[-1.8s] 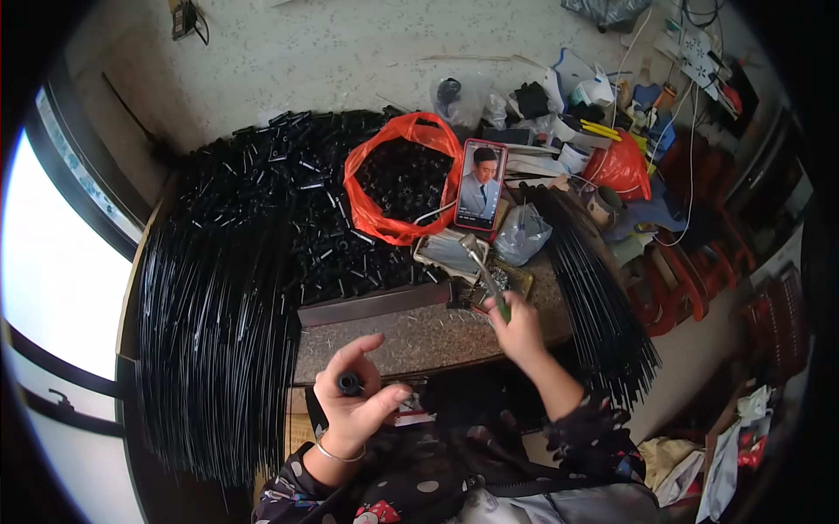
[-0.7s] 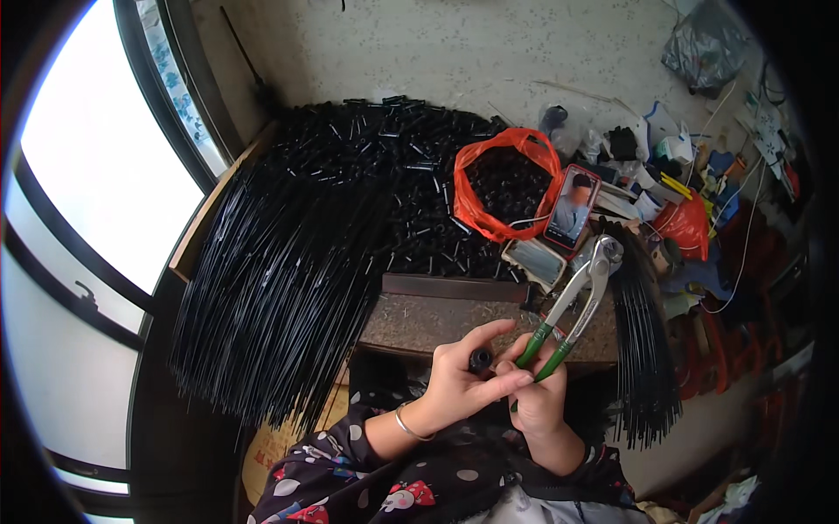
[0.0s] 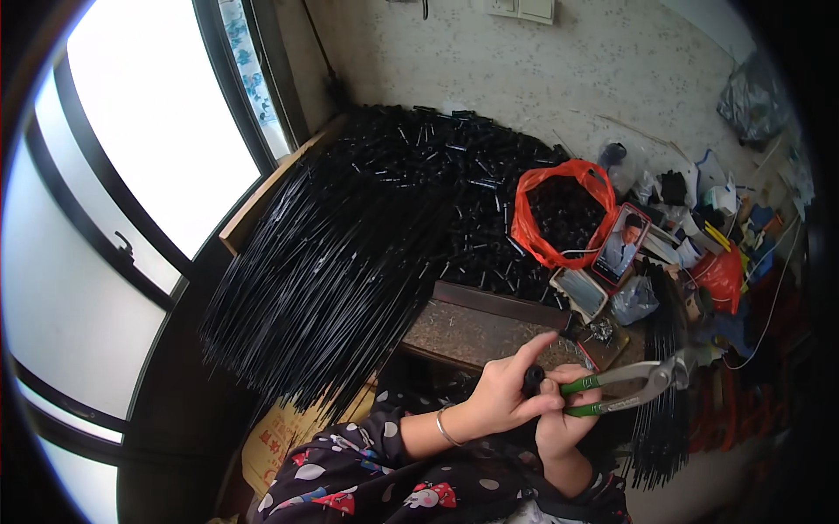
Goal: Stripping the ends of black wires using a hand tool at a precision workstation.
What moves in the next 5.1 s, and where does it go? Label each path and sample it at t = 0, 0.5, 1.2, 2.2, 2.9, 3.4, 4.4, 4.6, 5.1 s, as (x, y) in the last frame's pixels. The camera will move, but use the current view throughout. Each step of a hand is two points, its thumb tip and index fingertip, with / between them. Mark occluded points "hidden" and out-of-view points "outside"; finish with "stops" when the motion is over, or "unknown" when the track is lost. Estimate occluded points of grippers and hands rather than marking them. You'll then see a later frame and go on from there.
green-handled pliers: (627, 385) (520, 395) (535, 395) (545, 355) (573, 357) stops
black rib bundle with plastic hub: (534, 379) (484, 342) (494, 348) (459, 342) (708, 339) (668, 353) hidden hidden hidden
bunch of thin black ribs: hidden hidden hidden hidden hidden hidden (304, 212) (330, 154) (463, 140)
left hand: (561, 406)/(551, 331) (521, 371)/(521, 312) (535, 359)/(525, 332) (493, 350)/(496, 319) (455, 342)/(460, 322) (275, 273)/(273, 273) (294, 232)/(279, 240) (322, 179)/(315, 187) (476, 159)/(470, 171)
right hand: (544, 380)/(564, 372) (527, 430)/(520, 421) (533, 432)/(535, 398) (543, 376)/(562, 362) (701, 387)/(715, 377) (681, 379)/(688, 374) (538, 371)/(538, 361) (546, 370)/(542, 361) (558, 374)/(555, 365)

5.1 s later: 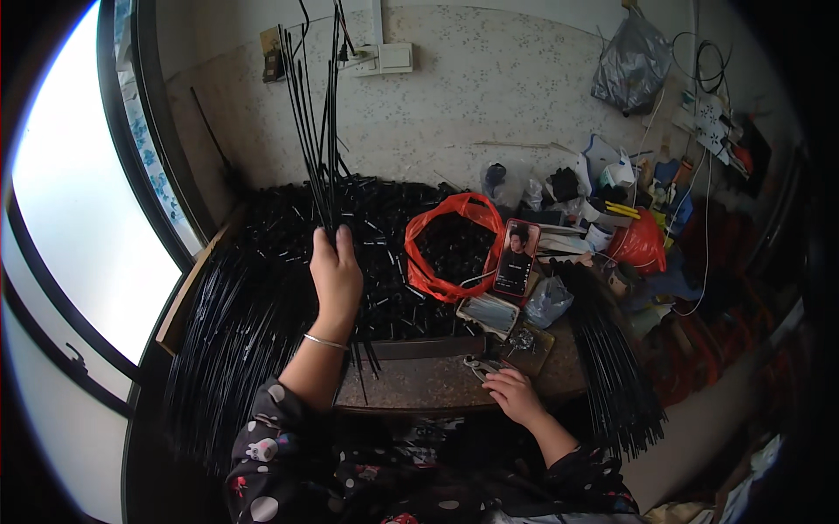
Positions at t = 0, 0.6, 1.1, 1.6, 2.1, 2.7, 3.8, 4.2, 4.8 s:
bunch of thin black ribs: (328, 216) (398, 276) (412, 288) (411, 278) (391, 284) (427, 385) (423, 389) (420, 385) (420, 379)
left hand: (343, 231)/(341, 242) (421, 311)/(419, 299) (382, 324)/(404, 330) (377, 319)/(395, 317) (415, 305)/(421, 299) (433, 416)/(437, 402) (435, 433)/(445, 422) (435, 430)/(447, 419) (434, 428)/(457, 408)
right hand: (493, 393)/(487, 386) (413, 401)/(418, 368) (444, 366)/(439, 369) (433, 325)/(431, 329) (419, 433)/(417, 412) (456, 292)/(439, 301) (418, 364)/(418, 358) (435, 360)/(435, 358) (443, 346)/(421, 334)

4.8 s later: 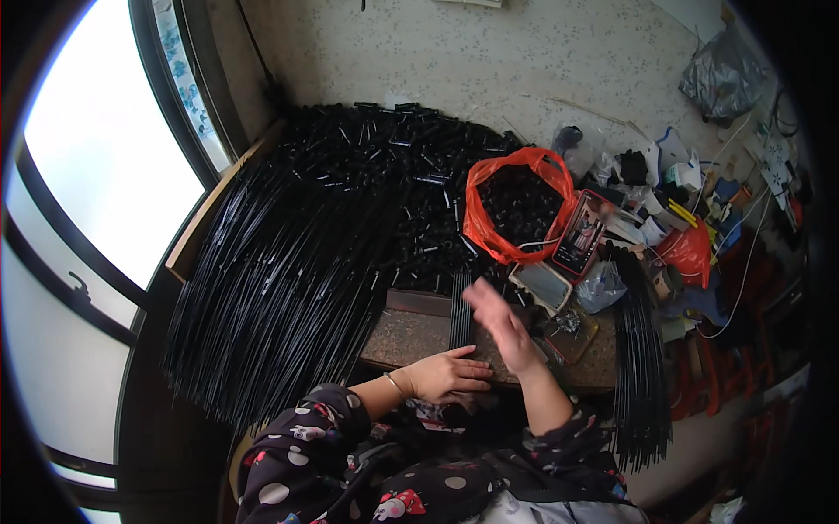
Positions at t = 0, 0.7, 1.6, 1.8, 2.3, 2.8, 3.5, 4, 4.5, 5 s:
bunch of thin black ribs: (460, 343) (459, 347) (468, 326) (465, 322) (462, 332) (462, 336) (457, 329) (454, 345) (448, 348) (448, 350)
thin metal tie wire: hidden hidden hidden (520, 289) (507, 361) (499, 365) (470, 363) hidden hidden hidden
left hand: (464, 399)/(493, 382) (469, 395)/(481, 377) (494, 378)/(504, 364) (490, 366)/(497, 353) (498, 371)/(503, 357) (499, 385)/(504, 365) (482, 392)/(492, 360) (449, 412)/(462, 362) (439, 410)/(454, 360) (444, 411)/(455, 362)
right hand: (504, 317)/(477, 297) (481, 393)/(473, 379) (543, 291)/(546, 289) (535, 303)/(532, 299) (531, 371)/(522, 358) (531, 374)/(518, 362) (499, 377)/(487, 365) (527, 284)/(528, 281) (542, 288)/(545, 285) (483, 309)/(477, 304)

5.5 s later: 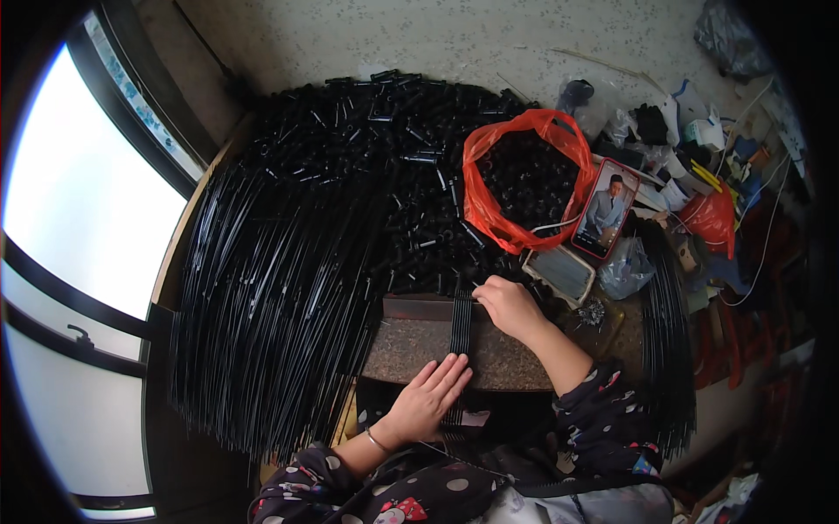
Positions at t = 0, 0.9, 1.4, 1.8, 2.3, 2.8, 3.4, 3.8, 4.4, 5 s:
bunch of thin black ribs: (459, 354) (458, 352) (459, 350) (461, 360) (460, 361) (459, 361) (461, 361) (463, 359) (457, 363) (561, 487)
thin metal tie wire: hidden hidden hidden hidden hidden (482, 301) (472, 305) (458, 302) hidden hidden
left hand: (459, 416)/(468, 368) (451, 405)/(469, 368) (451, 405)/(469, 367) (463, 432)/(470, 377) (451, 422)/(469, 378) (452, 424)/(469, 379) (453, 427)/(470, 379) (450, 424)/(469, 378) (469, 442)/(468, 379) (490, 446)/(501, 422)
right hand: (483, 299)/(481, 294) (501, 305)/(494, 304) (558, 277)/(560, 273) (560, 275)/(564, 269) (563, 274)/(564, 268) (509, 306)/(502, 303) (501, 311)/(498, 308) (488, 300)/(485, 298) (483, 452)/(452, 395) unknown

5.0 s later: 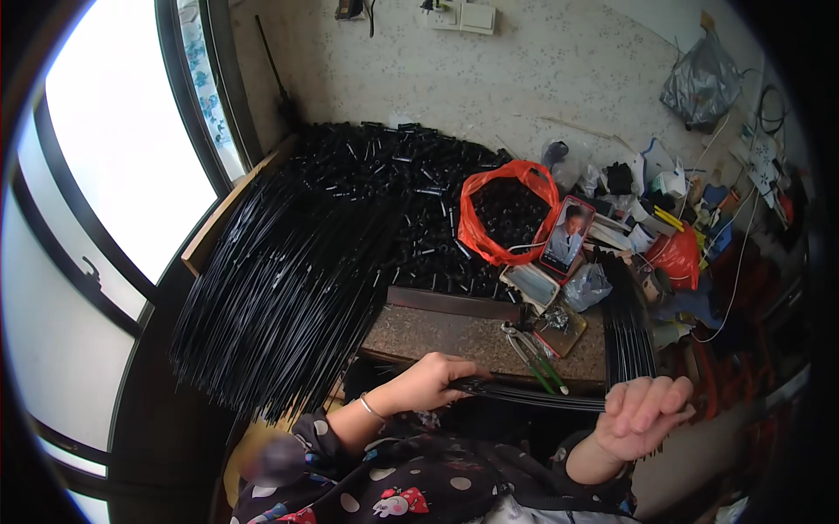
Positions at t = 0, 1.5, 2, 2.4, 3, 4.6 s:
bunch of thin black ribs: (531, 396) (486, 369) (486, 365) (468, 377) (472, 391) (453, 394)
black plastic runner tube: hidden hidden hidden hidden (415, 339) (421, 383)
left hand: (468, 396)/(478, 373) (462, 223)/(450, 207) (427, 210)/(431, 193) (378, 278)/(371, 277) (408, 335)/(407, 324) (447, 383)/(447, 360)
right hand: (680, 420)/(660, 391) (485, 356)/(477, 355) (486, 353)/(478, 352) (471, 363)/(465, 360) (479, 371)/(474, 369) (455, 376)/(463, 369)

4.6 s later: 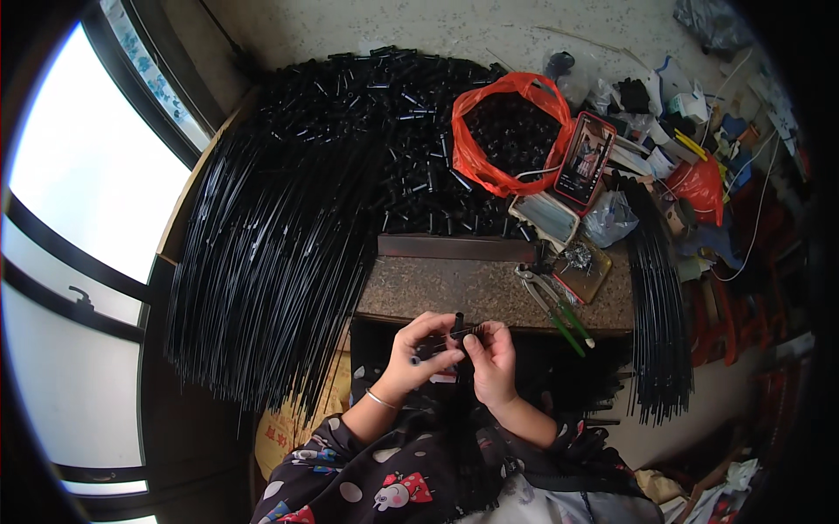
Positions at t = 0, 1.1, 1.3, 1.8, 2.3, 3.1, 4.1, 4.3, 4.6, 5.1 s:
bunch of thin black ribs: (467, 360) (454, 378) (453, 374) (457, 382) (459, 382) (459, 373) (462, 405) (462, 402) (489, 344) (450, 371)
black plastic runner tube: (427, 351) (410, 339) (413, 335) (409, 292) (451, 302) (452, 308) (473, 375) (463, 370) (510, 291) (463, 342)
small black plastic notch cap: (458, 324) (448, 338) (446, 334) (450, 335) (453, 338) (458, 338) hidden hidden hidden hidden
left hand: (459, 348)/(456, 321) (444, 350)/(448, 338) (440, 349)/(438, 340) (434, 295)/(461, 276) (456, 315)/(462, 297) (453, 325)/(448, 321) (456, 384)/(458, 374) (451, 383)/(452, 372) (431, 346)/(452, 282) (458, 371)/(466, 343)
right hand: (468, 339)/(476, 328) (459, 348)/(445, 348) (459, 349)/(442, 347) (458, 349)/(456, 351) (462, 350)/(459, 352) (464, 345)/(460, 346) (480, 393)/(463, 376) (469, 390)/(453, 380) (491, 337)/(490, 323) (462, 375)/(461, 356)

